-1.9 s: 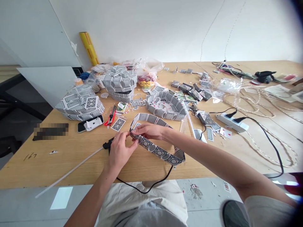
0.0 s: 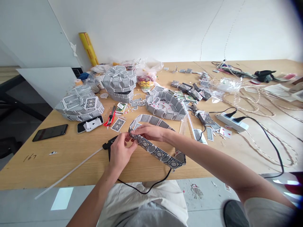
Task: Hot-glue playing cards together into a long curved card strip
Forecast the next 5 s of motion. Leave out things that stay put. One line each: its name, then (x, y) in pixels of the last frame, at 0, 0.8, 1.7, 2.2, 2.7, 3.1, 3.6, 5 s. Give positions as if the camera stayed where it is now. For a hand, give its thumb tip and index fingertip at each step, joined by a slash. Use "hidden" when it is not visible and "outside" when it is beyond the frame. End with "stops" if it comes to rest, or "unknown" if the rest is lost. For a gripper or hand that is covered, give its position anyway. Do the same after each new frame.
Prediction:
curved playing-card strip: (158, 153) (156, 154) (158, 154) (158, 156) (160, 159) (162, 159) (162, 154) (164, 153)
left hand: (135, 140)/(131, 137) (136, 141)/(131, 134) (135, 139)/(131, 136) (134, 139)/(131, 135) (136, 141)/(133, 136) (137, 142)/(135, 138) (139, 145)/(135, 141) (123, 149)/(120, 153)
right hand: (130, 134)/(132, 137) (130, 133)/(134, 137) (131, 133)/(132, 138) (130, 135)/(134, 139) (132, 139)/(136, 140) (133, 140)/(137, 143) (135, 137)/(138, 142) (155, 135)/(140, 135)

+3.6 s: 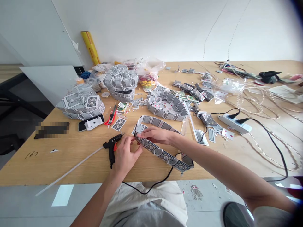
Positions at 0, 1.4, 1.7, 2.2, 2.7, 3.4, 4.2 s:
black hot glue gun: (111, 143) (111, 143) (110, 143) (109, 138) (114, 142) (119, 140) (118, 140)
left hand: (140, 144)/(136, 141) (123, 149)/(121, 152) (114, 151)/(108, 157) (114, 149)/(113, 149) (121, 152)/(123, 150) (124, 144)/(127, 149) (123, 144)/(125, 151)
right hand: (136, 137)/(138, 141) (156, 135)/(141, 134) (156, 135)/(142, 133) (159, 135)/(145, 134) (158, 137)/(144, 135) stops

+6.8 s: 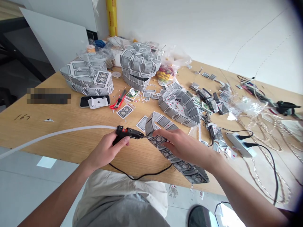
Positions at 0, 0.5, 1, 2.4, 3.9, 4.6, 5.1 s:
black hot glue gun: (127, 133) (128, 133) (125, 135) (140, 146) stops
left hand: (130, 137)/(127, 145) (132, 137)/(129, 145) (127, 139)/(125, 145) (139, 152)/(137, 144) stops
right hand: (166, 142)/(153, 137) (165, 142)/(152, 137) (165, 141)/(152, 136) (159, 130)/(148, 125) (159, 131)/(148, 125) (160, 132)/(148, 126) (159, 134)/(148, 128)

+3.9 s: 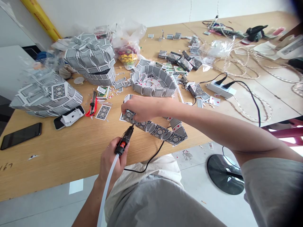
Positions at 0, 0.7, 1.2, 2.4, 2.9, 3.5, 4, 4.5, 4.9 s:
curved playing-card strip: (157, 131) (157, 131) (158, 132) (158, 129) (154, 131) (152, 133) stops
black hot glue gun: (125, 139) (125, 139) (125, 139) (107, 141) (107, 135) (108, 131) (106, 129) stops
left hand: (127, 145)/(122, 139) (127, 145)/(122, 138) (127, 144)/(122, 137) (112, 143)/(109, 140) (112, 138)/(113, 140) (111, 133)/(116, 139) (111, 130)/(115, 137) stops
right hand: (136, 116)/(124, 116) (137, 116)/(125, 116) (136, 118)/(126, 118) (141, 116)/(126, 117) (143, 117)/(127, 115) (140, 121)/(130, 115) stops

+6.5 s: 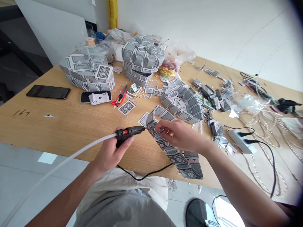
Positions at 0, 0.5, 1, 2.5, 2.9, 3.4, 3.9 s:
black hot glue gun: (128, 133) (144, 145) (148, 143) (148, 143) (147, 145) (147, 146) (151, 144)
left hand: (131, 139)/(130, 139) (141, 150)/(142, 145) (143, 148)/(146, 142) (140, 147)/(146, 143) (140, 148)/(145, 144) (139, 150)/(145, 145) (143, 149)/(148, 144)
right hand: (163, 134)/(156, 133) (163, 125)/(154, 129) (163, 124)/(155, 129) (163, 123)/(155, 128) (163, 123)/(155, 128) (164, 124)/(156, 128) (161, 124)/(155, 130)

